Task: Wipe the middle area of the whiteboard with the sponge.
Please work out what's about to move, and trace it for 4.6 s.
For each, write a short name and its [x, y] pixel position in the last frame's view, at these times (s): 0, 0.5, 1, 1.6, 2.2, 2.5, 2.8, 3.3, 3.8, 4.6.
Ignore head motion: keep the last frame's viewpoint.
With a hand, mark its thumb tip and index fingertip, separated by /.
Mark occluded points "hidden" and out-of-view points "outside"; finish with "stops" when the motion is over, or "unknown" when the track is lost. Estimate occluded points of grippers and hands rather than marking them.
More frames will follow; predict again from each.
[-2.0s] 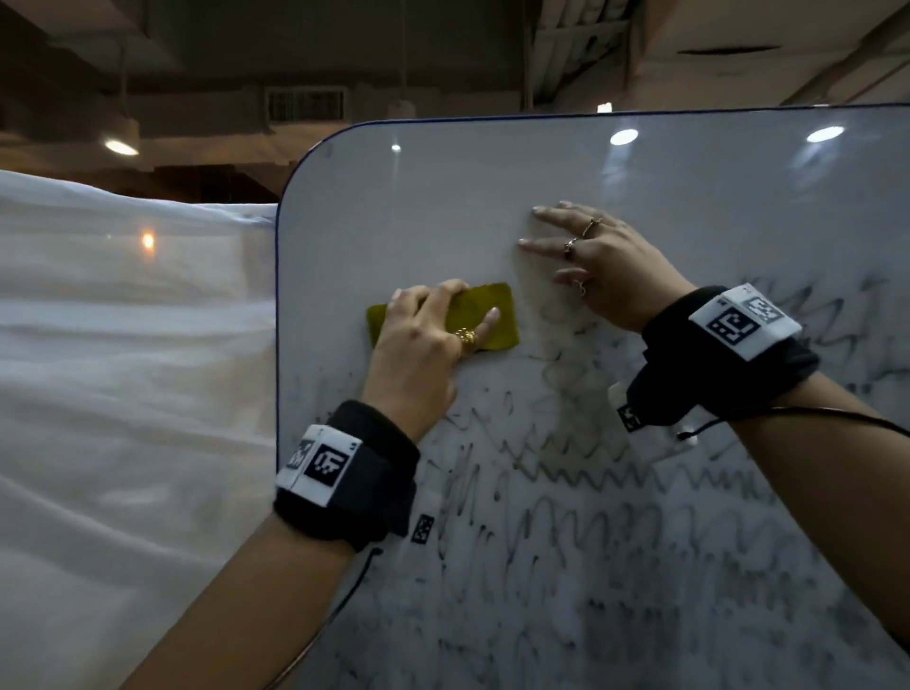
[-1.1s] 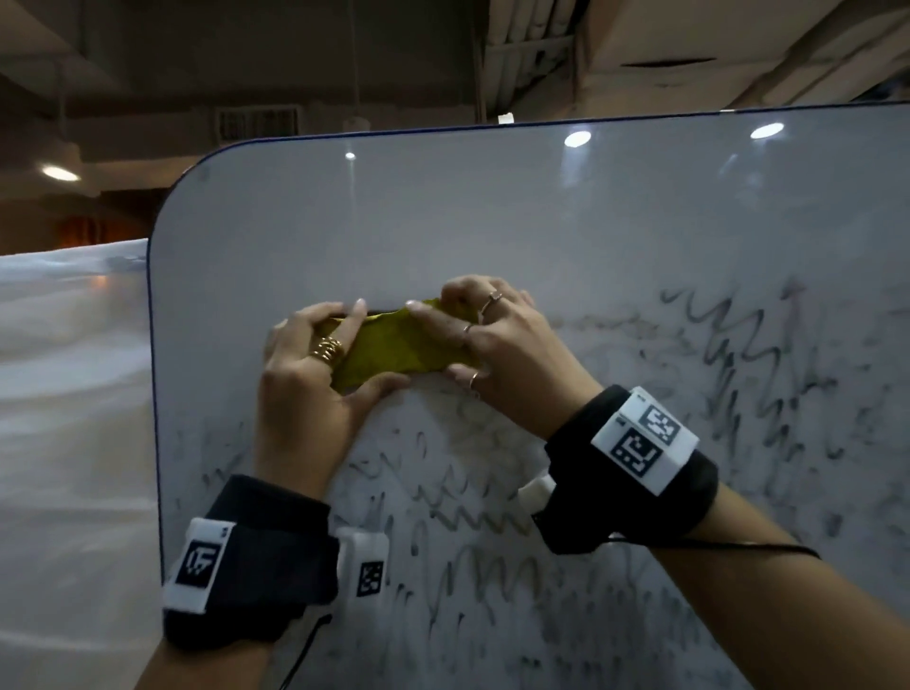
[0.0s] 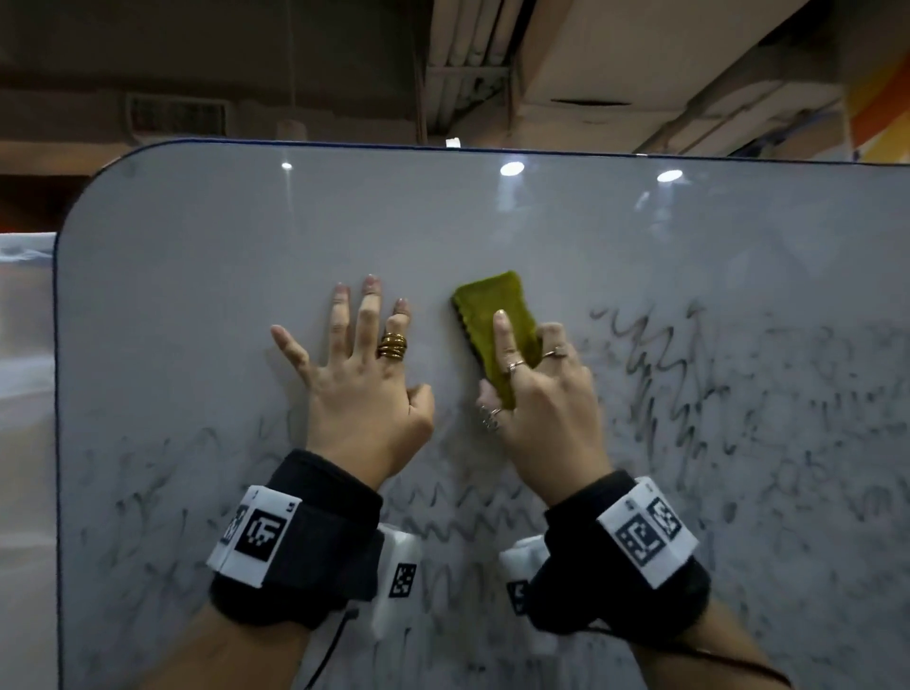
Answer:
yellow-green sponge: [499, 339] [559, 366] [616, 364] [708, 351] [719, 342] [612, 389] [583, 401] [574, 403] [703, 363] [710, 362]
left hand: [421, 379]/[406, 295] [505, 372]/[512, 289] [542, 369]/[544, 286] [561, 374]/[547, 289] [554, 372]/[550, 289] [537, 373]/[538, 297] [531, 377]/[544, 296] [559, 389]/[540, 297] [524, 402]/[539, 301] [639, 355]/[667, 304]
right hand: [489, 385]/[505, 329] [534, 409]/[555, 321] [600, 407]/[613, 321] [676, 387]/[705, 312] [682, 363]/[716, 304] [586, 423]/[609, 342] [555, 435]/[583, 350] [544, 401]/[590, 357] [677, 332]/[691, 359] [694, 341]/[734, 327]

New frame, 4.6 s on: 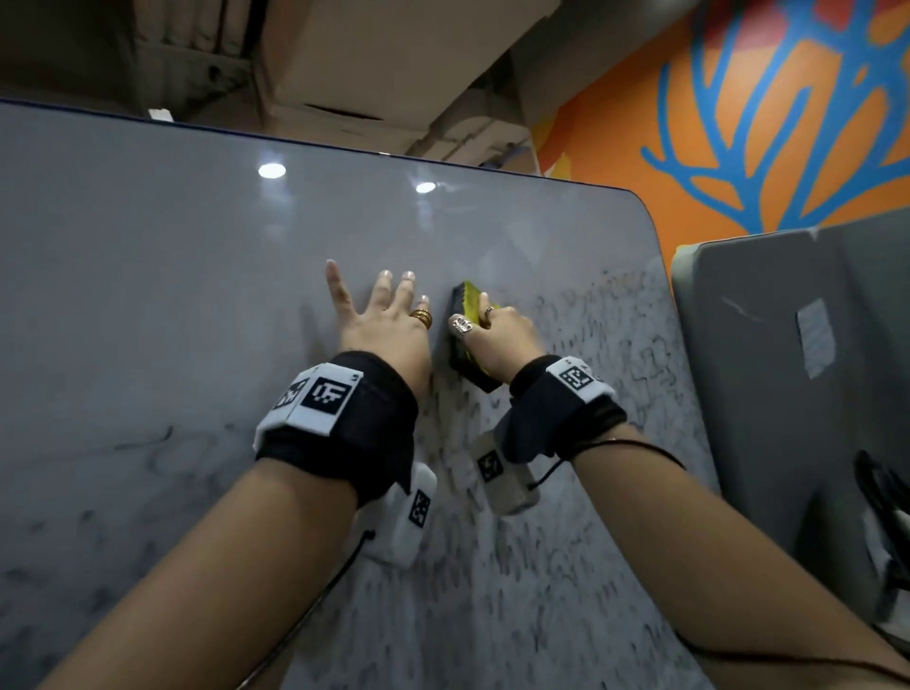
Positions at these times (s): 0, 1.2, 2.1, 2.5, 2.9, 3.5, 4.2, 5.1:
yellow-green sponge: [471, 334] [559, 310] [600, 301] [596, 312] [617, 301] [617, 305] [637, 301] [647, 299]
left hand: [413, 336]/[429, 288] [502, 308]/[498, 275] [562, 296]/[556, 263] [572, 289]/[551, 265] [570, 264]/[552, 260] [573, 205]/[558, 182] [606, 198]/[592, 201] [606, 195]/[582, 183]
right hand: [455, 318]/[482, 303] [546, 285]/[558, 288] [593, 279]/[587, 295] [586, 289]/[585, 300] [609, 282]/[613, 285] [610, 281]/[611, 282] [629, 285]/[628, 296] [640, 287]/[641, 273]

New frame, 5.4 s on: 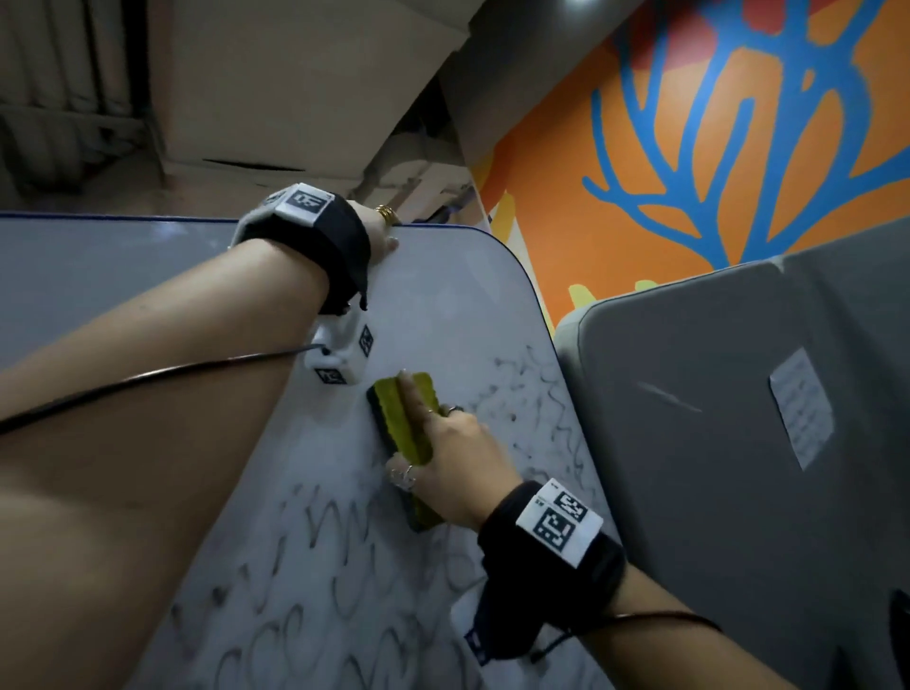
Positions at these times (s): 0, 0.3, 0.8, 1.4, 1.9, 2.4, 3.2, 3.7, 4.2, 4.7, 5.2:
yellow-green sponge: [411, 447] [421, 428] [478, 416] [499, 428] [514, 414] [538, 429] [547, 419] [504, 428] [524, 432] [494, 457] [487, 503]
left hand: [388, 236]/[382, 216] [394, 236]/[388, 219] [386, 227]/[379, 223] [375, 240]/[375, 227] [376, 238]/[371, 226] [377, 249]/[373, 227] [378, 252]/[377, 226] [359, 366]/[347, 314] [338, 452]/[307, 383] [318, 471]/[307, 388] [322, 461]/[309, 391]
right hand: [389, 456]/[409, 367] [403, 428]/[425, 343] [461, 394]/[481, 353] [484, 415]/[495, 372] [504, 401]/[510, 365] [525, 415]/[527, 384] [532, 400]/[544, 384] [489, 410]/[504, 376] [514, 414]/[526, 383] [481, 437]/[500, 405] [472, 519]/[501, 435]

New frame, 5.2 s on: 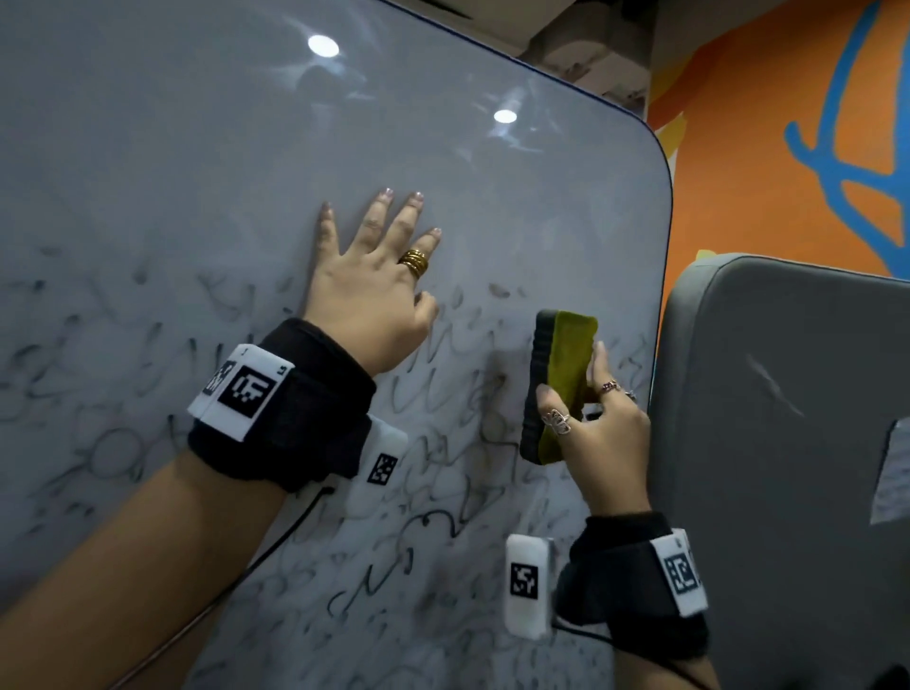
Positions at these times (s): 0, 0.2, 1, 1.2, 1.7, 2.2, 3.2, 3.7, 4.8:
yellow-green sponge: [559, 384] [555, 388] [539, 366] [562, 361] [528, 321] [512, 325] [418, 338] [242, 322] outside
left hand: [431, 280]/[438, 214] [456, 289]/[443, 232] [555, 375]/[509, 314] [600, 386]/[527, 309] [543, 349]/[551, 284] [501, 348]/[555, 296] [413, 366]/[463, 308] [258, 364]/[264, 272] [24, 330]/[110, 270]
right hand: [544, 388]/[597, 334] [530, 398]/[580, 355] [550, 438]/[547, 374] [581, 445]/[569, 378] [644, 338]/[657, 310] [623, 291]/[677, 264] [605, 286]/[652, 255] [467, 363]/[475, 278] [265, 376]/[298, 293]

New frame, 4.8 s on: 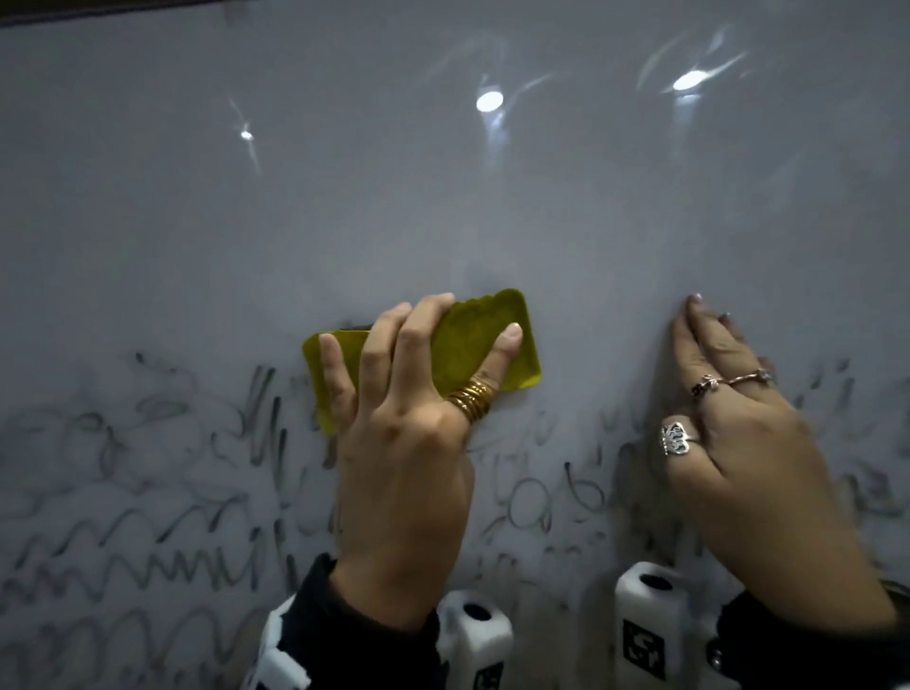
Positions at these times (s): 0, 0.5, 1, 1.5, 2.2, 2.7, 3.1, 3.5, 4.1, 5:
yellow-green sponge: [422, 359] [364, 387] [319, 376] [195, 395] [239, 357] [210, 388] [209, 399] [137, 430] outside outside
left hand: [457, 393]/[513, 324] [370, 435]/[438, 348] [336, 408]/[401, 339] [224, 429]/[280, 355] [258, 396]/[307, 317] [212, 458]/[240, 334] [223, 465]/[245, 343] [148, 463]/[143, 423] outside outside
right hand: [675, 414]/[668, 311] [641, 409]/[664, 320] [503, 460]/[496, 358] [318, 490]/[338, 357] [409, 423]/[453, 332] [398, 428]/[439, 329] [305, 466]/[329, 334] [178, 509]/[192, 403] [6, 514]/[23, 400] outside

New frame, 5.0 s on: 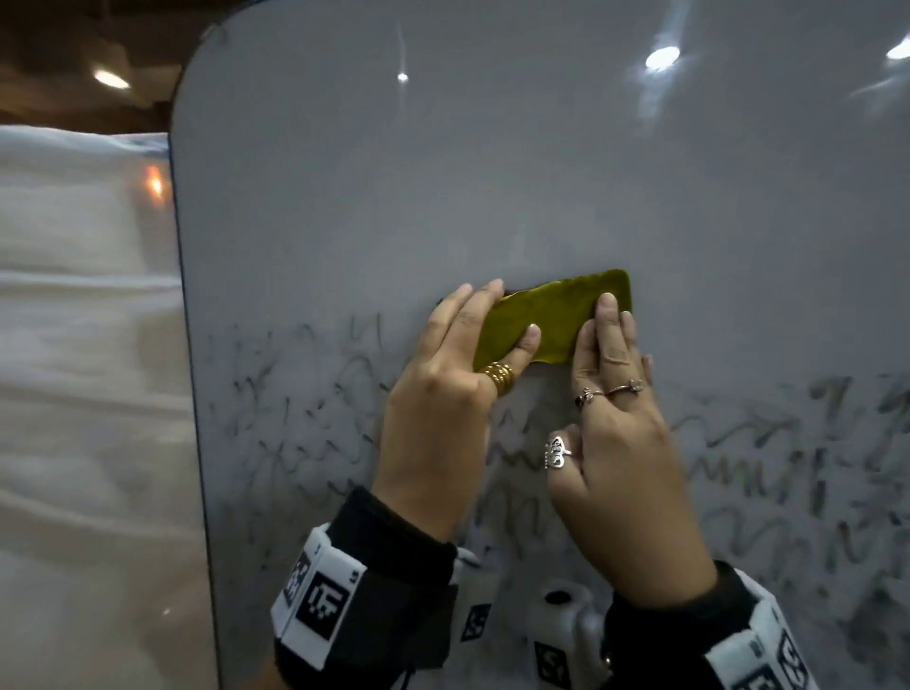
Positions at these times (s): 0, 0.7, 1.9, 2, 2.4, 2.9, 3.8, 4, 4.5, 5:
yellow-green sponge: [540, 323] [449, 330] [297, 382] [319, 352] [310, 385] [310, 426] [260, 438] [231, 443] [271, 481] [249, 460]
left hand: [479, 363]/[534, 324] [399, 383]/[397, 315] [153, 382]/[220, 359] [172, 390]/[224, 382] [177, 388]/[233, 373] [166, 386]/[224, 360] [151, 392]/[205, 398] [153, 396]/[214, 385] [156, 397]/[201, 385] [161, 429]/[189, 368]
right hand: [568, 428]/[588, 318] [488, 347]/[459, 309] [297, 430]/[290, 359] [311, 402]/[321, 330] [303, 439]/[305, 361] [310, 493]/[304, 407] [215, 486]/[266, 385] [187, 476]/[235, 368] [205, 481]/[298, 382] [181, 457]/[281, 362]

